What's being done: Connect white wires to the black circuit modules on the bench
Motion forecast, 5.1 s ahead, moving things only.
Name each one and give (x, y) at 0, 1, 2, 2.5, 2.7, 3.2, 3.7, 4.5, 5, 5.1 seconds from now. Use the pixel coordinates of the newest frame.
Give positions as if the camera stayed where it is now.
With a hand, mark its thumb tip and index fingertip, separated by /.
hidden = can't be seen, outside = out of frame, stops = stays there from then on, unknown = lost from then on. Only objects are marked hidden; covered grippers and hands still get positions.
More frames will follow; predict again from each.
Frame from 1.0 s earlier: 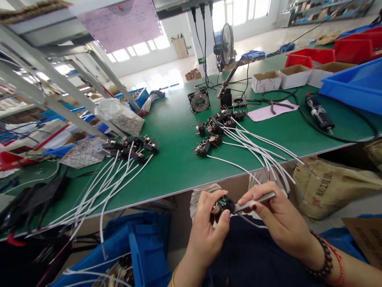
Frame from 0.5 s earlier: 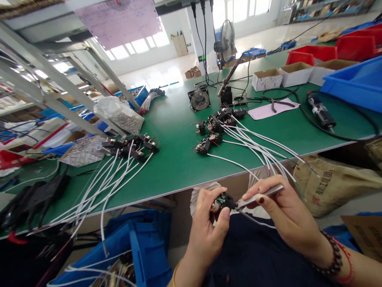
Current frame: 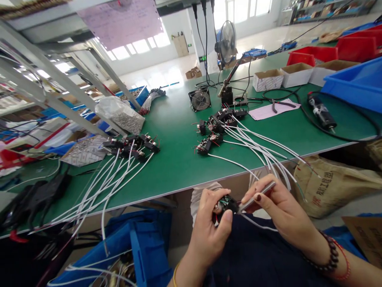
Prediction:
small metal wrench: (257, 196) (260, 202) (255, 194) (255, 194) (255, 194) (255, 197) (258, 202) (257, 201) (260, 204) (260, 203)
black circuit module with white wire: (227, 206) (226, 203) (229, 208) (225, 205) (228, 206) (227, 208) (230, 212) stops
left hand: (229, 210)/(231, 194) (229, 207)/(229, 191) (231, 213)/(233, 195) (229, 210)/(229, 193) (231, 213)/(232, 194) (231, 214)/(232, 196) (235, 217)/(238, 202) (235, 219)/(237, 202) stops
right hand: (254, 191)/(254, 196) (260, 201)/(258, 201) (257, 185)/(257, 189) (254, 193)/(252, 196) (254, 187)/(254, 190) (258, 189)/(254, 197) (260, 190)/(257, 202) (258, 188)/(258, 198) (267, 189)/(262, 202) (267, 187)/(262, 200)

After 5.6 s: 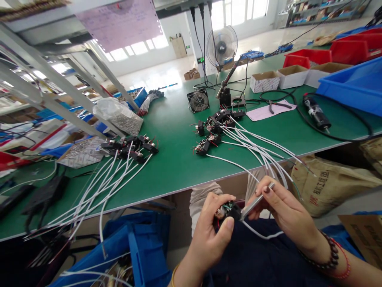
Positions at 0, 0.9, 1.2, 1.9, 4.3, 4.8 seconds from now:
black circuit module with white wire: (202, 148) (202, 148) (202, 148) (202, 148) (196, 151) (224, 201)
left hand: (232, 217)/(236, 200) (234, 218)/(237, 202) (233, 219)/(237, 202) (232, 219)/(236, 202) (202, 156)/(203, 143) (227, 201)/(230, 187)

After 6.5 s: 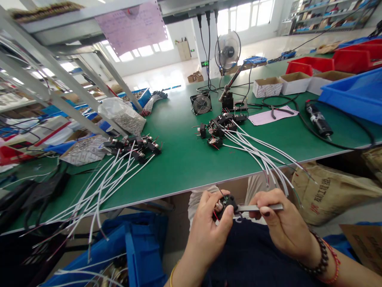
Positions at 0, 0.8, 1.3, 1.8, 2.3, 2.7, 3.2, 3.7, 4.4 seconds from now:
small metal wrench: (258, 208) (260, 202) (261, 215) (263, 207) (255, 198) (259, 199) (265, 203) (263, 200) (262, 200)
left hand: (229, 206)/(230, 195) (232, 209)/(234, 197) (232, 207)/(232, 195) (232, 206)/(233, 195) (234, 212)/(237, 198) (236, 213)/(237, 199) (234, 209)/(235, 196) (238, 214)/(238, 199) (239, 216)/(239, 201)
right hand: (264, 206)/(257, 211) (260, 194)/(255, 203) (266, 216)/(259, 216) (270, 205)/(262, 210) (260, 177)/(256, 192) (265, 186)/(260, 199) (272, 199)/(263, 207) (272, 186)/(265, 201) (269, 183)/(263, 199)

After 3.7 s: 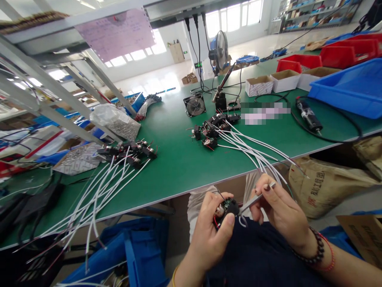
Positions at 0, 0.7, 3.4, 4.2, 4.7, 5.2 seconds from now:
small metal wrench: (255, 199) (255, 199) hidden hidden hidden (260, 219)
black circuit module with white wire: (227, 210) (227, 212) (94, 165) stops
black circuit module with white wire: (196, 133) (196, 133) (196, 133) (122, 67) (224, 224) (218, 212)
left hand: (233, 214)/(234, 200) (234, 216)/(235, 201) (198, 124)/(197, 122) (151, 79)/(148, 72) (231, 262)/(236, 205) (227, 211)/(226, 193)

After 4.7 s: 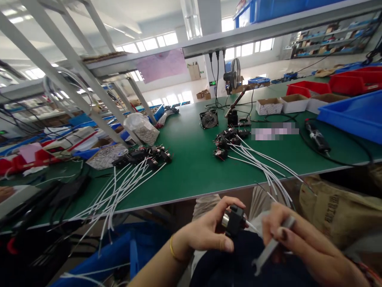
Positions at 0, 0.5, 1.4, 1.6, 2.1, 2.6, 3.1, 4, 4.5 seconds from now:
small metal wrench: hidden (267, 221) (261, 222) (261, 223) (260, 213) (256, 207) (259, 224) (261, 214) (262, 227)
black circuit module with white wire: (234, 221) (228, 214) (230, 215) stops
left hand: (239, 255)/(245, 210) (236, 215)/(235, 200) (235, 213)/(236, 204) (235, 213)/(235, 205) (235, 214)/(235, 206) (237, 215)/(238, 207) (236, 214)/(237, 208) stops

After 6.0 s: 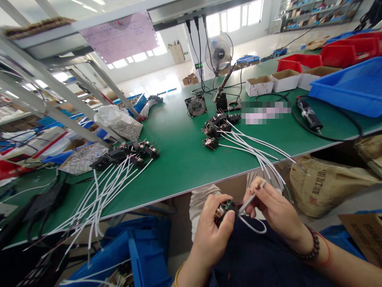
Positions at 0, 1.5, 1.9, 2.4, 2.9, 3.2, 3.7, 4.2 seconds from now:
small metal wrench: (251, 199) (257, 204) (257, 204) (257, 205) (255, 204) (256, 204) hidden hidden
black circuit module with white wire: (226, 211) (225, 212) (226, 212) (226, 212) (225, 212) (226, 213) (139, 154) hidden
left hand: (232, 210)/(232, 200) (231, 209)/(232, 201) (232, 210)/(234, 203) (231, 211)/(234, 204) (230, 210)/(233, 205) (230, 211)/(233, 205) (151, 158)/(141, 154) (185, 142)/(182, 135)
right hand: (251, 189)/(249, 200) (258, 198)/(252, 209) (260, 195)/(254, 209) (261, 196)/(255, 208) (258, 194)/(253, 209) (258, 193)/(253, 209) unknown

